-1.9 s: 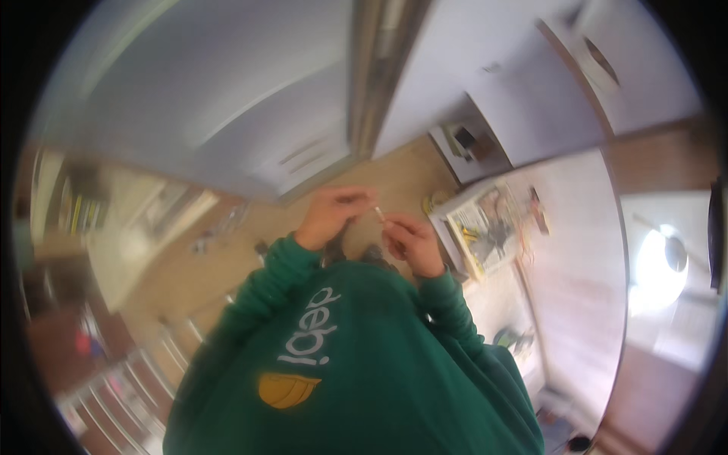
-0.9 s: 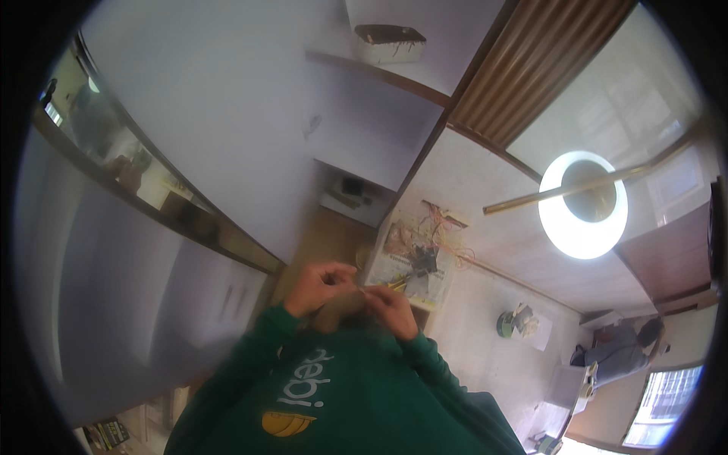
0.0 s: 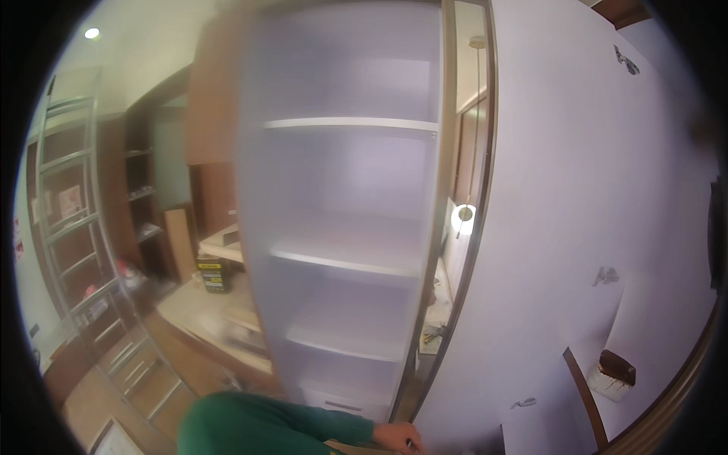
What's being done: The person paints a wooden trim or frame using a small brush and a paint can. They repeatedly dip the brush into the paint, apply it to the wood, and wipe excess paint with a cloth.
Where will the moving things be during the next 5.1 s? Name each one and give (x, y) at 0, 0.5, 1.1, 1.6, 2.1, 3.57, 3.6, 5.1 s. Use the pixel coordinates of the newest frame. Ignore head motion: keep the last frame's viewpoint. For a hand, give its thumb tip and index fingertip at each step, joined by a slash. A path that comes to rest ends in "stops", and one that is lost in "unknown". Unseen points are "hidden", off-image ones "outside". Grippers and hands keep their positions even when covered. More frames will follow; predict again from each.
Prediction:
small thin paintbrush: outside (379, 453) (303, 419) (290, 403) (289, 398) (295, 403) (297, 404) outside
roll of beige masking tape: hidden hidden (240, 225) (240, 225) (264, 225) (273, 372) (274, 373) (300, 445)
left hand: outside/(416, 452) (374, 449)/(378, 447) (268, 367)/(270, 364) (205, 239)/(205, 237) (250, 225)/(259, 221) (260, 354)/(264, 348) (263, 356)/(266, 350) (299, 435)/(304, 439)
right hand: outside outside (302, 420)/(302, 420) (289, 405)/(289, 405) (288, 401)/(288, 403) (277, 383)/(284, 379) (276, 384)/(282, 381) (295, 447)/(301, 446)

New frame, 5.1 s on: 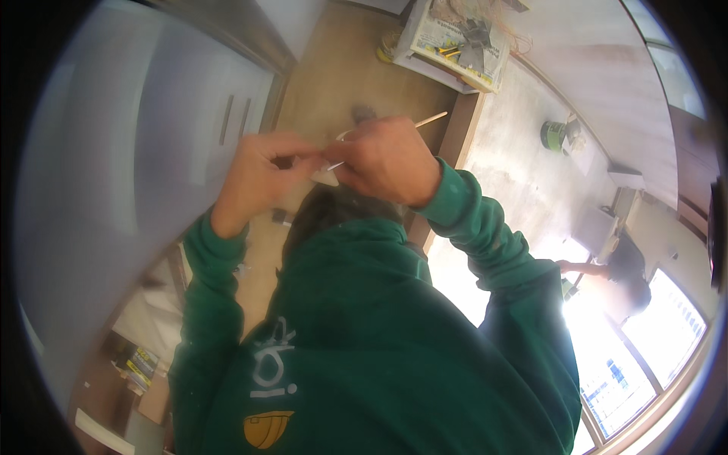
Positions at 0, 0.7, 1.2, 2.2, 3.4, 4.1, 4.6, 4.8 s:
small thin paintbrush: (425, 122) hidden hidden (440, 37) outside outside outside outside
roll of beige masking tape: (334, 159) hidden hidden (428, 22) outside outside outside outside
left hand: (310, 163)/(317, 154) (274, 140)/(274, 151) (260, 231)/(258, 220) (425, 17)/(420, 13) outside outside outside outside
right hand: (341, 168)/(335, 158) (389, 116)/(384, 104) (380, 169)/(390, 163) (461, 39)/(438, 45) outside outside outside outside

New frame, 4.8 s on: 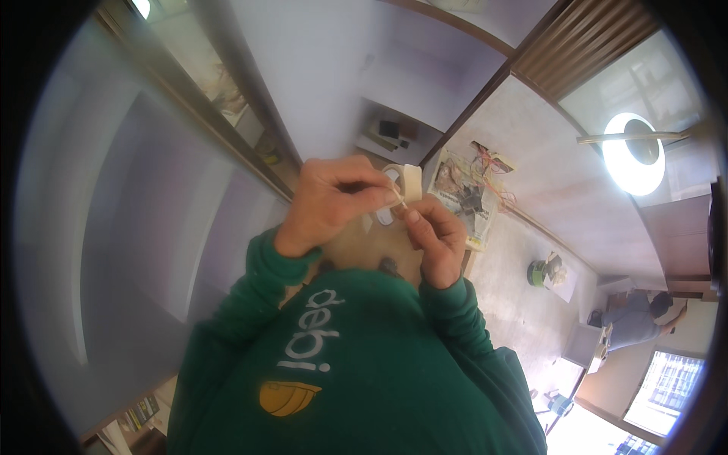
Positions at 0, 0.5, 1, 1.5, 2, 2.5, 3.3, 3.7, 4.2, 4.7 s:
small thin paintbrush: (402, 200) (410, 202) (409, 203) (412, 203) (410, 199) (438, 194) (391, 208) (370, 215) (440, 166) (486, 136)
roll of beige masking tape: (399, 191) (397, 198) (403, 183) (426, 183) (426, 181) (439, 178) (393, 191) (375, 193) (412, 170) (457, 144)
torn piece of masking tape: hidden hidden hidden hidden (387, 219) (352, 194) (360, 239) (384, 187) (403, 146) (415, 119)
left hand: (385, 196)/(388, 190) (398, 193)/(400, 182) (400, 202)/(405, 191) (405, 200)/(409, 185) (395, 194)/(400, 196) (353, 178)/(361, 166) (385, 220)/(396, 214) (365, 201)/(366, 203) (418, 170)/(421, 169) (421, 122)/(423, 113)
right hand: (411, 213)/(401, 219) (416, 214)/(404, 220) (417, 207)/(408, 205) (413, 208)/(415, 196) (407, 206)/(412, 199) (442, 201)/(435, 196) (393, 219)/(384, 223) (365, 222)/(357, 216) (420, 180)/(407, 187) (489, 136)/(476, 145)

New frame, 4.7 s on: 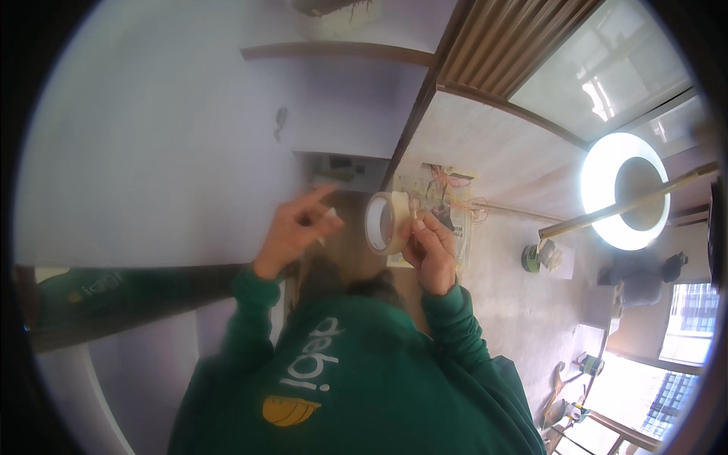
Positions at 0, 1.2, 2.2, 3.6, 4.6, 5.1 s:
small thin paintbrush: (415, 217) hidden hidden (422, 319) (424, 330) (426, 308)
roll of beige masking tape: (388, 223) (427, 229) stops
dark metal scraper with a putty dab: hidden hidden hidden (415, 208) (393, 215) (383, 219)
torn piece of masking tape: (329, 218) (402, 166) (352, 219) hidden hidden hidden
left hand: (335, 223)/(337, 202) (399, 178)/(417, 150) (337, 226)/(348, 202) (402, 207)/(411, 194) (401, 220)/(400, 203) (385, 213)/(380, 209)
right hand: (419, 219)/(405, 234) (434, 229)/(437, 227) (398, 239)/(400, 237) (414, 318)/(411, 319) (419, 333)/(421, 336) (420, 309)/(423, 314)

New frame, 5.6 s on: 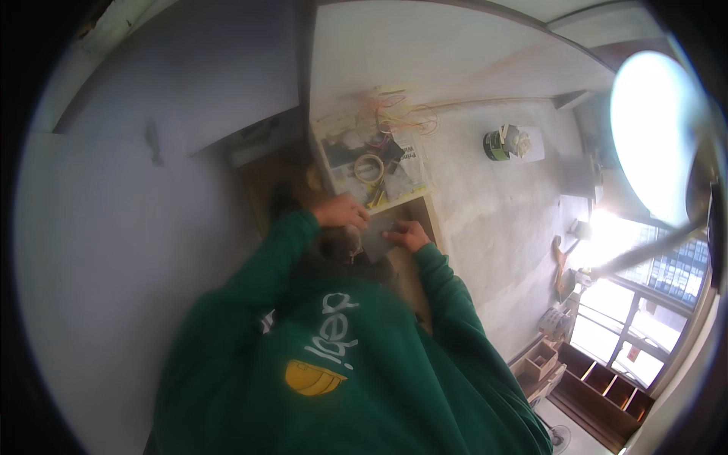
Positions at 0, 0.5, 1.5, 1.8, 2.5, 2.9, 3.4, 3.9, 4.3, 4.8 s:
dark metal scraper with a putty dab: (378, 239) (423, 261) (392, 311) (391, 308) (447, 304) (490, 356) (484, 389) (507, 424) (498, 432) (493, 441)
gray metal scraper plate: hidden hidden (384, 142) (395, 149) (444, 276) (490, 332) (509, 357) (522, 406) (515, 421) (510, 433)
stained wiping cloth: hidden hidden hidden hidden (418, 291) (464, 352) (498, 372) (527, 415) (522, 429) (526, 434)
left hand: (363, 228)/(364, 221) (357, 173)/(355, 170) (376, 147)/(376, 142) (387, 142)/(383, 136) (444, 258)/(440, 261) (491, 332)/(483, 331) (511, 357)/(505, 353) (523, 405)/(520, 403) (514, 421)/(514, 421) (510, 433)/(511, 435)
right hand: (384, 234)/(386, 232) (422, 268)/(420, 268) (392, 311)/(391, 312) (391, 309)/(388, 311) (443, 312)/(432, 308) (485, 357)/(483, 352) (479, 392)/(472, 388) (502, 429)/(502, 428) (495, 435)/(494, 433) (491, 443)/(490, 442)

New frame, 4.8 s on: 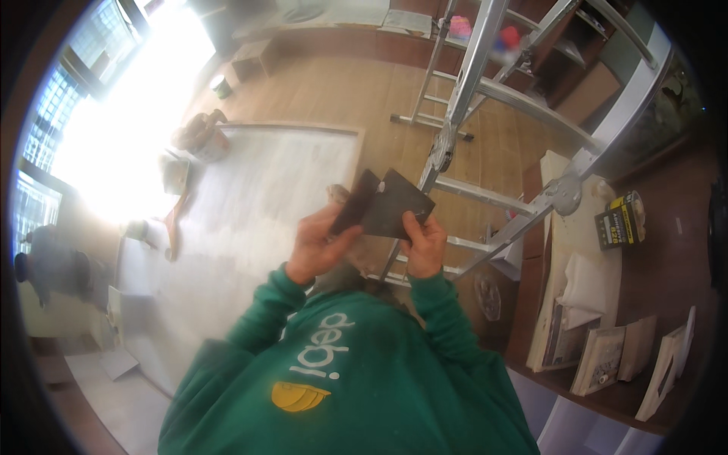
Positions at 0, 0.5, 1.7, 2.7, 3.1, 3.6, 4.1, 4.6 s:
small thin paintbrush: hidden hidden (441, 123) hidden hidden (343, 118) (323, 132) (309, 194)
dark metal scraper with a putty dab: (398, 207) (396, 135) (476, 105) (483, 108) (485, 109) (348, 152) (291, 170) (306, 275)
gray metal scraper plate: (356, 204) (320, 83) (386, 38) (478, 46) (514, 55) (406, 75) (350, 173) (355, 278)
stained wiping cloth: (330, 199) (324, 118) (373, 50) (491, 57) (481, 55) (408, 47) (373, 130) (360, 224)
left hand: (357, 231)/(358, 215) (316, 92)/(322, 101) (378, 35)/(382, 40) (510, 38)/(502, 40) (505, 44)/(513, 53) (413, 56)/(416, 74) (367, 157)/(369, 155) (367, 262)/(367, 255)
right hand: (407, 213)/(404, 206) (405, 142)/(404, 136) (481, 106)/(479, 110) (486, 122)/(489, 129) (480, 109)/(485, 122) (339, 145)/(343, 152) (291, 156)/(296, 167) (311, 258)/(314, 263)

